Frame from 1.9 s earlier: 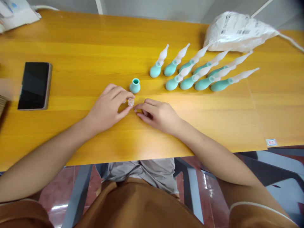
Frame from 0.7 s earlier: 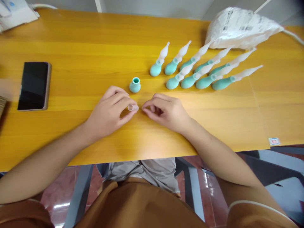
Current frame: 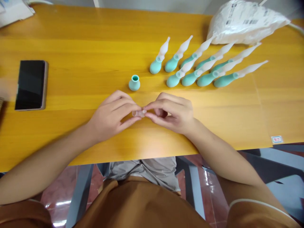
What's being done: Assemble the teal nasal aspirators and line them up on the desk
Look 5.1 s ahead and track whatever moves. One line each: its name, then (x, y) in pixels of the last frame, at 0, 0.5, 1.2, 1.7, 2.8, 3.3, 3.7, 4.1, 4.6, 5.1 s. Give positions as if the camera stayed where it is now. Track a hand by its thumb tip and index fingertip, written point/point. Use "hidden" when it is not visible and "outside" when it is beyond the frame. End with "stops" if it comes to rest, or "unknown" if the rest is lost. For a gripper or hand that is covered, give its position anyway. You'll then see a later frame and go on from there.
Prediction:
clear plastic connector tube: (138, 113) (138, 115) (139, 114) (139, 113) (139, 113) (139, 114) (140, 114) (143, 115) (152, 105) (151, 104)
white tapered nozzle tip: hidden hidden hidden hidden hidden hidden hidden hidden (122, 101) (132, 104)
left hand: (141, 116)/(141, 114) (142, 118)/(142, 115) (142, 118)/(141, 111) (143, 119)/(139, 112) (145, 119)/(139, 112) (144, 117)/(138, 111) (143, 118)/(137, 111) (141, 117)/(138, 109) (123, 103)/(124, 102) (133, 108)/(134, 106)
right hand: (144, 115)/(142, 112) (142, 118)/(141, 115) (143, 119)/(140, 114) (143, 118)/(143, 112) (143, 121)/(143, 110) (143, 122)/(142, 115) (140, 125)/(140, 115) (143, 121)/(144, 116) (147, 113)/(152, 105) (146, 112)/(150, 104)

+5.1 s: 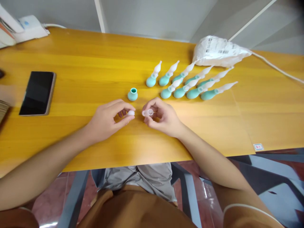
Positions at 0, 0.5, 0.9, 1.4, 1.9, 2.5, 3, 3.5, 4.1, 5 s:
teal rubber bulb: (133, 95) (133, 95) (133, 95) (133, 95) (133, 95) (133, 95) (133, 95) (133, 95) (133, 95) (128, 103)
clear plastic connector tube: (148, 113) (141, 114) (141, 114) (142, 117) (142, 118) (142, 119) (142, 119) (141, 119) (142, 118) (160, 99)
white tapered nozzle tip: (131, 113) (133, 115) (133, 115) (134, 118) (135, 118) (135, 119) (135, 120) (135, 120) (134, 119) (159, 89)
left hand: (132, 116)/(133, 114) (135, 118)/(133, 115) (135, 117)/(133, 115) (137, 120)/(134, 119) (137, 120)/(132, 120) (138, 122)/(131, 125) (138, 123)/(131, 126) (137, 122)/(132, 126) (139, 122)/(134, 122) (129, 110)/(135, 100)
right hand: (143, 119)/(147, 113) (140, 118)/(140, 115) (141, 119)/(137, 114) (142, 119)/(137, 115) (142, 122)/(137, 116) (141, 124)/(137, 117) (141, 124)/(137, 118) (139, 125)/(137, 118) (139, 123)/(138, 117) (159, 99)/(157, 99)

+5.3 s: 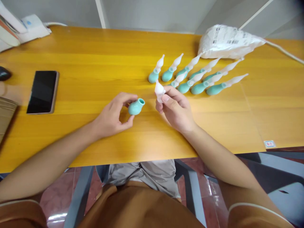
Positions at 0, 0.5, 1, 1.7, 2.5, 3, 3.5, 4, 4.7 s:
clear plastic connector tube: (161, 97) (155, 105) (148, 105) (148, 106) (150, 106) (151, 106) (152, 105) (151, 108) (150, 108)
white tapered nozzle tip: (159, 88) (167, 100) (160, 105) (158, 106) (159, 105) (159, 105) (160, 105) (159, 107) (157, 108)
left hand: (131, 115)/(141, 100) (129, 120)/(142, 107) (131, 112)/(138, 108) (132, 104)/(136, 104) (135, 108)/(140, 102) (138, 113)/(143, 105) (132, 112)/(148, 103) (130, 113)/(150, 105) (128, 114)/(149, 107)
right hand: (162, 96)/(158, 96) (156, 107)/(157, 102) (149, 112)/(151, 105) (150, 110)/(150, 107) (150, 112)/(151, 105) (150, 111)/(150, 106) (150, 111)/(150, 104) (149, 113)/(150, 107) (148, 113)/(148, 110)

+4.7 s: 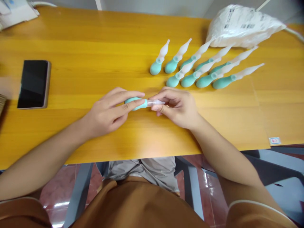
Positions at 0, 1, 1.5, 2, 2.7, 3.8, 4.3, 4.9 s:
teal rubber bulb: (136, 103) (130, 103) (141, 87) (147, 78) (159, 86) (154, 82) stops
clear plastic connector tube: (151, 103) (142, 105) (140, 81) (148, 71) (166, 92) (157, 76) (156, 76) (159, 77)
white tapered nozzle tip: (159, 103) (151, 105) (141, 75) (147, 64) (171, 95) (159, 70) (159, 69) (163, 71)
left hand: (127, 109)/(151, 102) (134, 107)/(135, 100) (139, 89)/(138, 85) (148, 80)/(146, 75) (152, 92)/(160, 79) (146, 87)/(149, 81) (140, 86)/(145, 85) (151, 88)/(157, 76)
right hand: (149, 108)/(149, 104) (146, 105)/(148, 114) (135, 115)/(145, 123) (134, 116)/(143, 122) (135, 116)/(144, 121) (141, 111)/(149, 118) (153, 104)/(152, 109) (152, 103)/(151, 108)

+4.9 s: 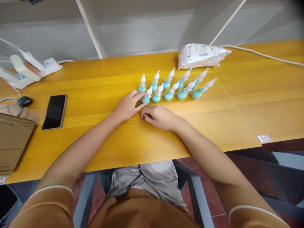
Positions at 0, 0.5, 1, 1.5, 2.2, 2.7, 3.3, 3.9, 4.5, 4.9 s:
teal rubber bulb: (145, 99) (134, 113) (136, 128) (135, 129) (136, 130) (134, 126) (127, 124) (128, 127) (119, 129) (117, 128)
clear plastic connector tube: (148, 96) (128, 104) (132, 120) (133, 120) (135, 123) (132, 119) (133, 118) (136, 122) (120, 123) (120, 127)
white tapered nozzle tip: (150, 91) (125, 97) (129, 113) (130, 113) (133, 116) (130, 113) (138, 112) (141, 118) (141, 110) (131, 123)
tiny translucent valve: hidden hidden hidden hidden hidden (141, 117) (139, 123) stops
left hand: (142, 104)/(146, 95) (136, 113)/(132, 110) (138, 131)/(135, 126) (139, 131)/(133, 128) (140, 134)/(131, 130) (136, 130)/(131, 126) (128, 127)/(128, 125) (135, 126)/(134, 126) (129, 126)/(125, 123) (132, 125)/(130, 122)
right hand: (144, 116)/(144, 121) (143, 108)/(140, 106) (135, 118)/(132, 117) (135, 120)/(134, 120) (138, 120)/(138, 123) (142, 117)/(143, 119) (146, 121)/(141, 122) (134, 122)/(138, 120) (139, 111)/(140, 109) (130, 126)/(132, 121)

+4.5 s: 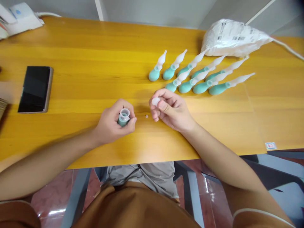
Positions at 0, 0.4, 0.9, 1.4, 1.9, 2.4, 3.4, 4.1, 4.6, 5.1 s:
teal rubber bulb: (122, 121) (121, 120) (122, 120) (123, 120) (124, 123) (124, 117) (125, 119) (125, 117) (128, 114) (133, 118)
clear plastic connector tube: (124, 115) (125, 119) (126, 117) (128, 118) (129, 120) (129, 114) (130, 115) (129, 110) (136, 106) (149, 115)
white tapered nozzle tip: (156, 101) (141, 116) (139, 116) (140, 119) (142, 122) (138, 113) (142, 118) (153, 104) (152, 107) hidden
tiny translucent valve: hidden hidden hidden hidden (147, 121) (151, 116) hidden (151, 116) (151, 116) hidden
left hand: (136, 119)/(131, 115) (141, 118)/(139, 115) (140, 119)/(138, 114) (141, 122)/(138, 115) (142, 124)/(140, 118) (138, 114)/(142, 113) (143, 121)/(135, 114) (139, 118)/(135, 108) (134, 114)/(137, 111) (143, 123)/(139, 114)
right hand: (157, 103)/(153, 100) (140, 122)/(140, 114) (142, 119)/(139, 114) (145, 120)/(145, 121) (145, 120)/(147, 123) (157, 115)/(154, 118) (141, 127)/(140, 116) (152, 108)/(149, 107) (153, 109)/(148, 106) (143, 121)/(143, 117)

